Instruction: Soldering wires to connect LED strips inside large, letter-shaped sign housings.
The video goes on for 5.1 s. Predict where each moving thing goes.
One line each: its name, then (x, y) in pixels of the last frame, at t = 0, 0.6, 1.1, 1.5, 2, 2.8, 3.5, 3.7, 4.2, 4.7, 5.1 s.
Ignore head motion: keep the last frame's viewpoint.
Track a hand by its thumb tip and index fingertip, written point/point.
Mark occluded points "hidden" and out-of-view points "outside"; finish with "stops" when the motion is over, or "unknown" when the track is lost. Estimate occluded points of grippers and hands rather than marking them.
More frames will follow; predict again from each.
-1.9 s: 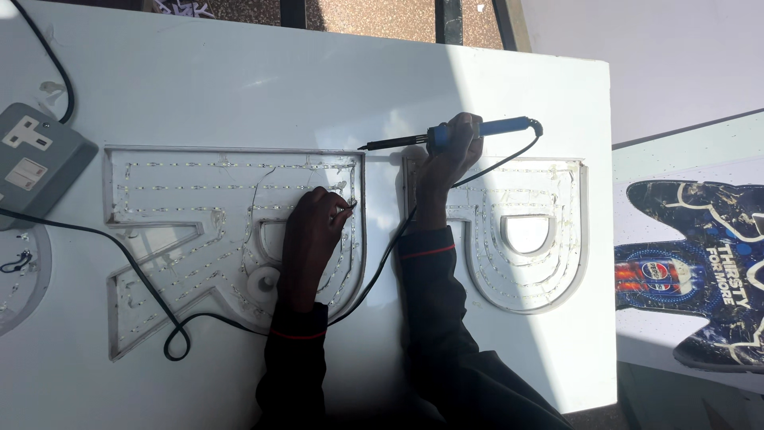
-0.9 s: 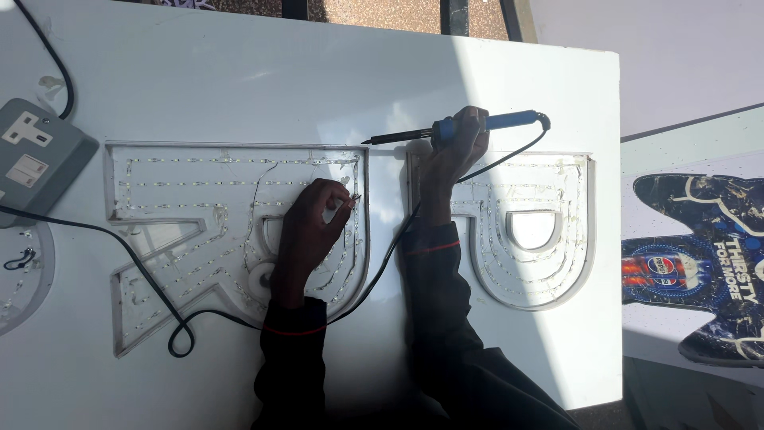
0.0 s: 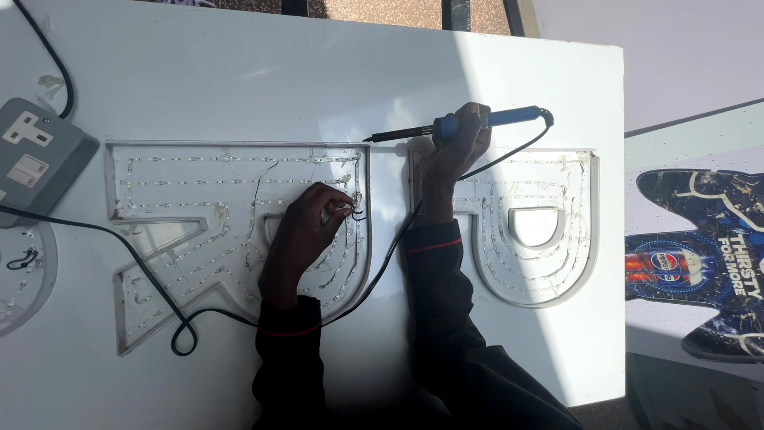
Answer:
blue-handled soldering iron: (451, 125) (446, 129) (446, 129) (442, 135) (417, 114) (403, 112) (390, 118) stops
short black wire: (358, 214) (358, 217) (357, 216) (359, 220) (358, 217) (357, 199) stops
right hand: (472, 105)/(460, 116) (461, 105)/(452, 116) (456, 109)/(450, 120) (450, 112)/(445, 125) (413, 95)/(409, 108) (402, 92)/(401, 115) (379, 107)/(381, 119) stops

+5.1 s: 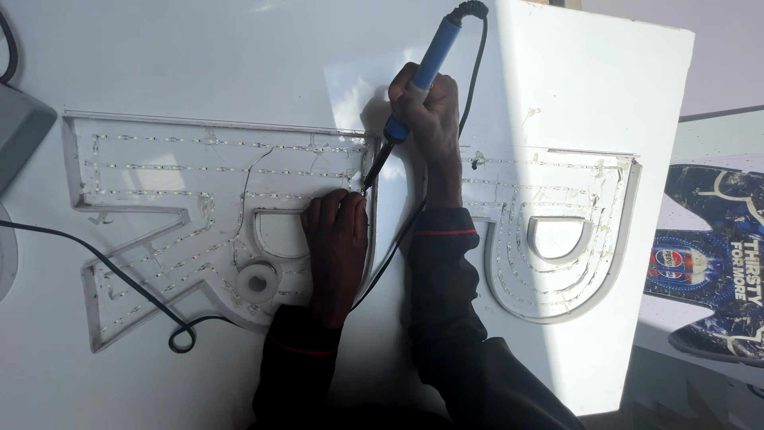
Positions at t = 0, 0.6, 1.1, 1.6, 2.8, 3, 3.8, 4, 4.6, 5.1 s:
blue-handled soldering iron: (407, 107) (412, 105) (412, 105) (411, 106) (429, 94) (430, 93) (453, 76) stops
right hand: (395, 94)/(394, 104) (402, 96)/(403, 105) (405, 95)/(403, 104) (399, 89)/(398, 103) (427, 72)/(426, 90) (428, 68)/(426, 89) (479, 46)/(463, 70) (478, 45)/(457, 65) (468, 45)/(454, 68) (477, 48)/(456, 64)

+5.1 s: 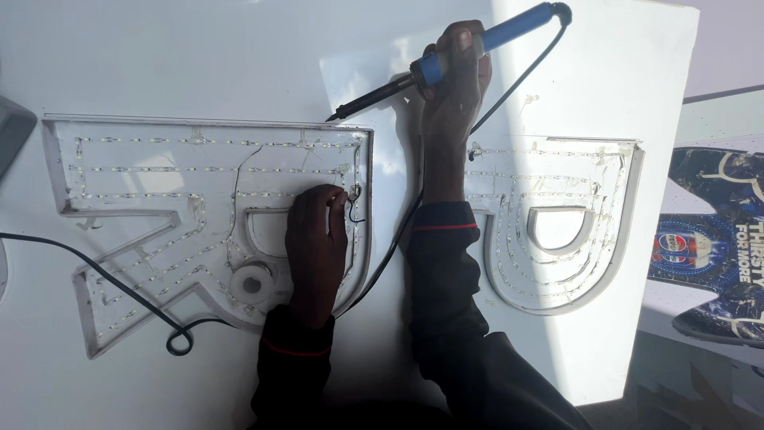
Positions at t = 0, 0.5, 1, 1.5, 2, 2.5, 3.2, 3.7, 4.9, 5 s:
blue-handled soldering iron: (437, 66) (440, 66) (434, 69) (436, 68) (435, 69) (436, 67) (415, 79) (416, 78) (397, 87) (397, 87)
short black wire: (355, 205) (358, 205) (354, 196) (354, 196) (354, 198) (353, 189) stops
left hand: (349, 199)/(342, 198) (354, 218)/(354, 218) (345, 203)/(339, 202) (347, 209)/(349, 203) (345, 217)/(352, 212) (344, 194)/(341, 196) (347, 193)/(339, 191) (352, 195)/(349, 199) stops
right hand: (466, 32)/(445, 50) (465, 31)/(452, 57) (448, 34)/(441, 59) (446, 36)/(442, 62) (446, 33)/(443, 60) (454, 32)/(449, 60) (414, 51)/(410, 72) (412, 54)/(410, 75) (383, 72)/(383, 87) (383, 70)/(389, 90)

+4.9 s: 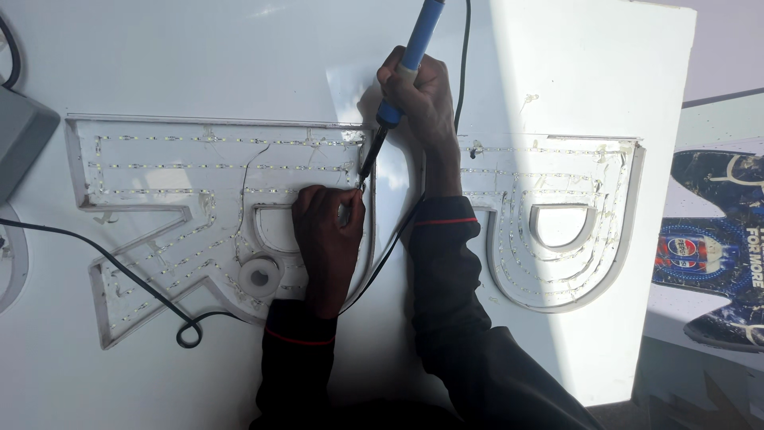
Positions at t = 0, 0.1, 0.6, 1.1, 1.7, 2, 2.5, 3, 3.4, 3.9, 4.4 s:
blue-handled soldering iron: (399, 88) (399, 88) (401, 86) (398, 88) (399, 87) (402, 86) (399, 86) (412, 77) (411, 76) (415, 84) (429, 81)
right hand: (386, 74)/(386, 88) (385, 72)/(391, 91) (391, 72)/(391, 86) (383, 74)/(388, 91) (387, 75)/(389, 89) (389, 72)/(389, 87) (388, 70)/(388, 87) (404, 62)/(405, 79) (404, 62)/(404, 77) (404, 65)/(409, 84) (421, 53)/(416, 72)

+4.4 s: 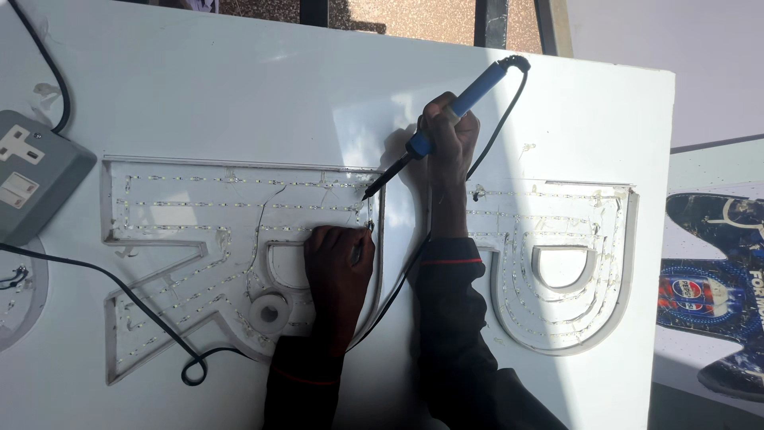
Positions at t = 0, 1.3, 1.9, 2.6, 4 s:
blue-handled soldering iron: (433, 130) (441, 128) (423, 142) (408, 147) (415, 143)
right hand: (426, 107)/(422, 123) (442, 102)/(438, 117) (413, 120)/(411, 138) (392, 129)/(395, 147) (400, 124)/(401, 143)

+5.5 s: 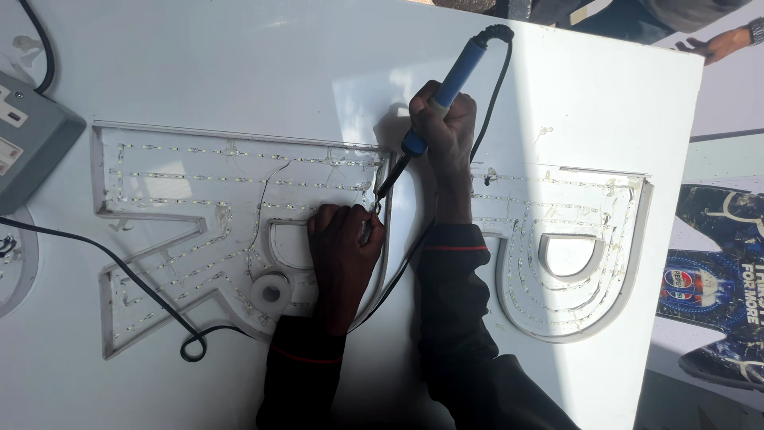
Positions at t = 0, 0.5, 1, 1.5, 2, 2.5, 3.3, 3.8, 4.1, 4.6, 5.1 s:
blue-handled soldering iron: (426, 122) (438, 119) (443, 115) (444, 116) (445, 116) (444, 116) (429, 122) (430, 121) (430, 120) (434, 119) (439, 118)
left hand: (369, 217)/(369, 224) (368, 218)/(368, 223) (372, 217)/(368, 222) (370, 218)/(371, 225) (368, 220)/(373, 224) (371, 215)/(374, 217) (371, 214)/(370, 224) (373, 214)/(371, 227) (378, 217)/(370, 228) (373, 222)/(364, 221) (257, 254)/(285, 183)
right hand: (413, 99)/(411, 120) (426, 96)/(422, 116) (448, 91)/(444, 113) (444, 91)/(443, 111) (445, 90)/(445, 112) (444, 93)/(443, 111) (421, 103)/(420, 118) (421, 102)/(420, 118) (422, 101)/(422, 118) (427, 100)/(428, 118) (436, 95)/(434, 114)

